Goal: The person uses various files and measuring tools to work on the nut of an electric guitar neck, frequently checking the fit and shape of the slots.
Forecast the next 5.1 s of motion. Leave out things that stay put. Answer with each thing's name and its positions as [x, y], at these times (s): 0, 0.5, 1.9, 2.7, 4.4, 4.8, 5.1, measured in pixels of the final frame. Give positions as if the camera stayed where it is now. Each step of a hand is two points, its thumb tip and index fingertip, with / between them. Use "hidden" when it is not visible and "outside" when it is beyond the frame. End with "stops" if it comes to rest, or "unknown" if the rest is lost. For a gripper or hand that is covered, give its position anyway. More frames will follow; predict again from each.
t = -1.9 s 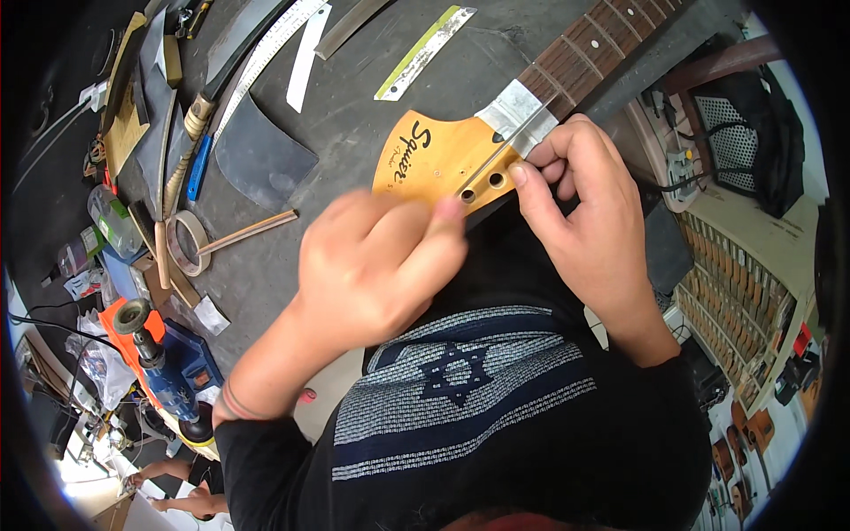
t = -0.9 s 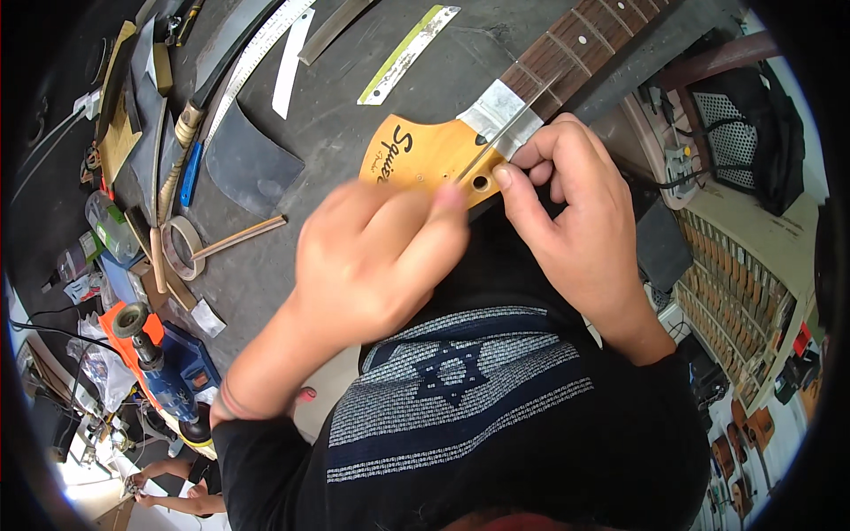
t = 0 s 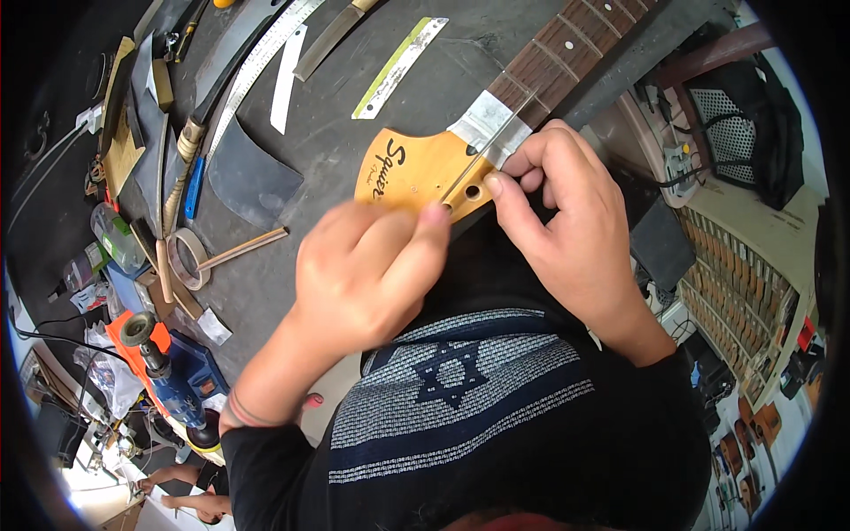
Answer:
red-handled flat file: [453, 187] [465, 170] [467, 168] [479, 153] [344, 103] stops
green-edged metal blade: [398, 68] [398, 68] [398, 68] [398, 68] [410, 50] [426, 42] [607, 115]
left hand: [424, 220]/[436, 219] [428, 211]/[447, 203] [428, 209]/[445, 205] [440, 198]/[458, 187] [368, 96]/[337, 89] [382, 85]/[355, 88] [468, 149]/[513, 126]
right hand: [494, 181]/[521, 173] [490, 184]/[518, 173] [488, 182]/[517, 172] [490, 182]/[518, 171] [499, 208]/[507, 181] [582, 165]/[585, 130] [585, 98]/[612, 60]

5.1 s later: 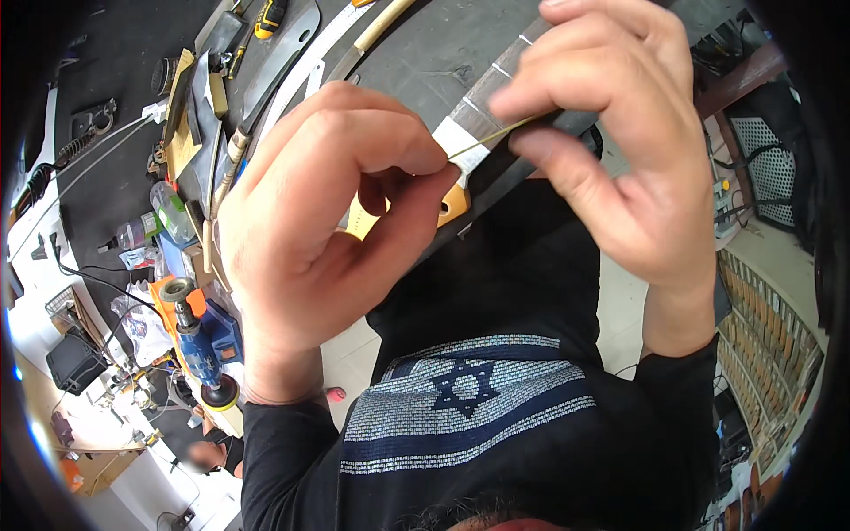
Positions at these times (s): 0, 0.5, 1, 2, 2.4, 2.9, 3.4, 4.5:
green-edged metal blade: [502, 133] [488, 106] [490, 104] [492, 99] [491, 101] [489, 100] [491, 102] [394, 50]
left hand: [418, 171]/[427, 152] [423, 176]/[421, 150] [424, 166]/[433, 141] [430, 161]/[451, 134] [424, 163]/[452, 129] [429, 160]/[459, 127] [426, 164]/[461, 128] [242, 188]/[263, 143]
right hand: [528, 119]/[532, 77] [535, 98]/[536, 57] [545, 154]/[544, 129] [543, 152]/[536, 115] [541, 151]/[534, 112] [543, 152]/[534, 112] [543, 153]/[536, 113] [566, 152]/[560, 116]

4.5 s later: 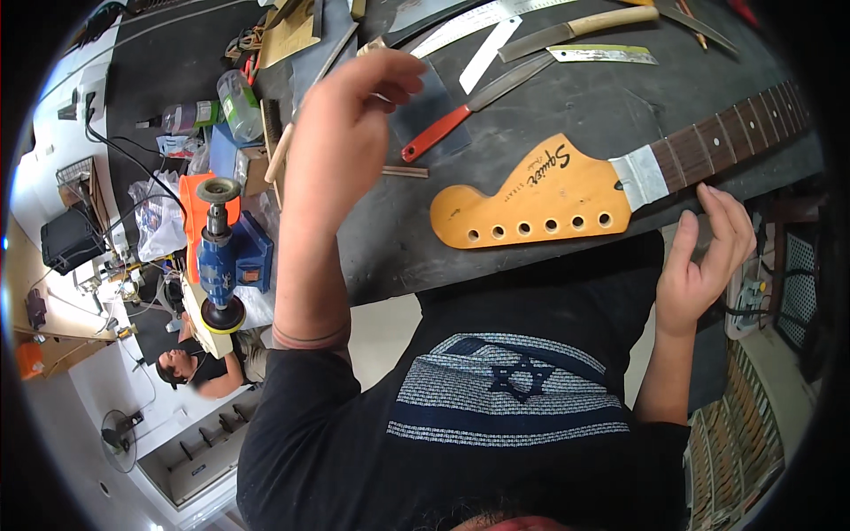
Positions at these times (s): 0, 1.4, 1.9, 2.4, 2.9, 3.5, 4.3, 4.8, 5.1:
red-handled flat file: [478, 102] [600, 195] [599, 195] [598, 197] [619, 186] [581, 202] [617, 184] [607, 190] [628, 178]
left hand: [364, 103]/[410, 66] [563, 206]/[574, 215] [561, 206]/[573, 213] [558, 208]/[572, 214] [575, 202]/[590, 207] [547, 213]/[558, 221] [581, 197]/[592, 203] [566, 205]/[582, 212] [576, 198]/[595, 200]
right hand: [686, 210]/[699, 182] [595, 221]/[636, 204] [597, 220]/[637, 205] [596, 221]/[635, 204] [595, 221]/[629, 213] [593, 221]/[628, 212] stops

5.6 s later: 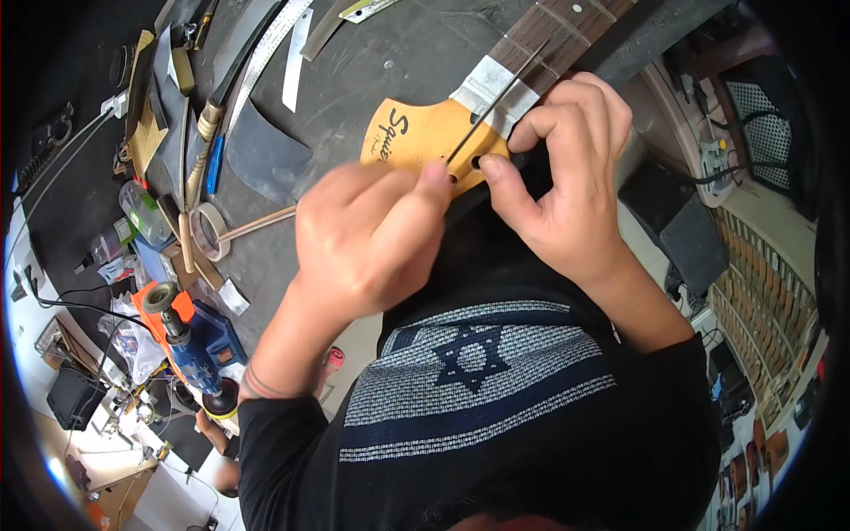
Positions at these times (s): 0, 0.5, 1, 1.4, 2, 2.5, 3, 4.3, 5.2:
red-handled flat file: [458, 150] [472, 132] [458, 149] [471, 130] [464, 140] [464, 144] [498, 106] [341, 77] [341, 77]
green-edged metal blade: [377, 4] [377, 4] [377, 4] [377, 4] [377, 4] [377, 4] [377, 4] [377, 4] outside
left hand: [425, 180]/[439, 180] [433, 168]/[443, 169] [435, 173]/[440, 178] [440, 161]/[446, 163] [435, 174]/[444, 171] [436, 171]/[448, 171] [455, 148]/[461, 161] [289, 108]/[270, 115] [348, 18]/[341, 1]
right hand: [488, 163]/[515, 135] [489, 161]/[514, 136] [490, 162]/[516, 137] [490, 161]/[513, 136] [489, 163]/[513, 136] [491, 165]/[516, 137] [490, 164]/[514, 136] [484, 178]/[515, 153] [484, 172]/[515, 147]

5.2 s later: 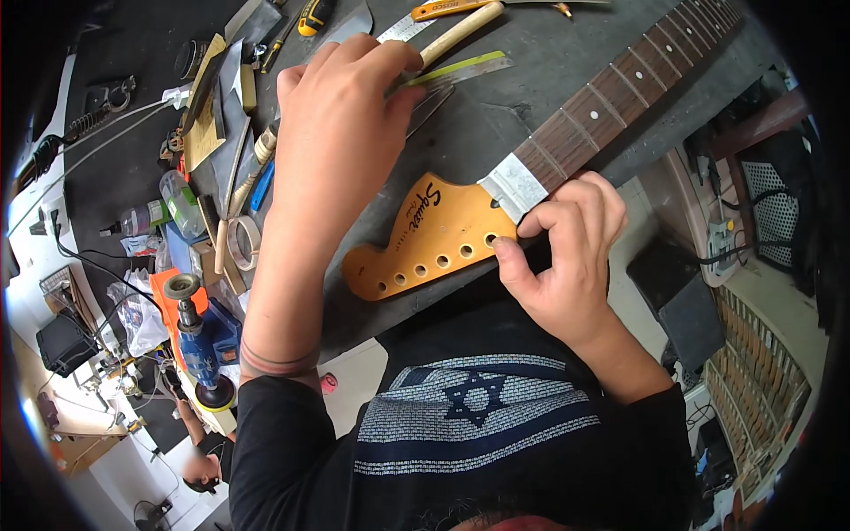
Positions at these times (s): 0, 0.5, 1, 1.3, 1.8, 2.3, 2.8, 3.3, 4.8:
green-edged metal blade: [458, 70] [458, 66] [484, 113] [532, 148] [544, 146] stops
left hand: [408, 86]/[404, 70] [404, 93]/[398, 83] [436, 180]/[433, 131] [474, 202]/[464, 188] [483, 197]/[487, 192] [482, 195]/[493, 187] [482, 194]/[494, 182] [487, 193]/[503, 183] [483, 194]/[495, 188]

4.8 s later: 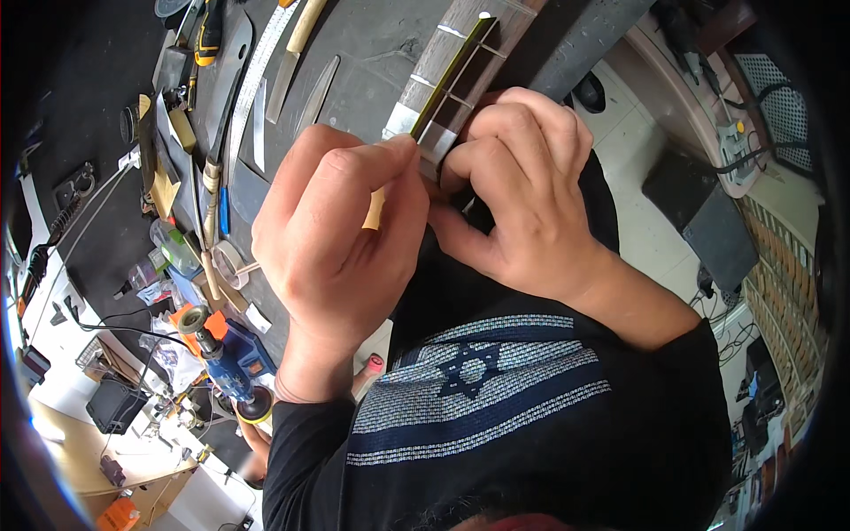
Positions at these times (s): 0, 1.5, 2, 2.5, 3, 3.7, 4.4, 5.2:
red-handled flat file: [305, 123] [240, 133] [329, 135] [412, 165] [426, 165] [425, 166] [421, 175] [413, 186]
green-edged metal blade: [452, 80] [341, 96] stops
left hand: [397, 157]/[396, 150] [216, 196]/[245, 162] [331, 205]/[331, 202] [387, 211]/[377, 195] [403, 207]/[398, 184] [393, 204]/[398, 188] [393, 209]/[400, 193] [390, 212]/[391, 196]
right hand: [437, 208]/[450, 169] [455, 198]/[478, 170] [455, 194]/[476, 171] [450, 201]/[471, 175] unknown

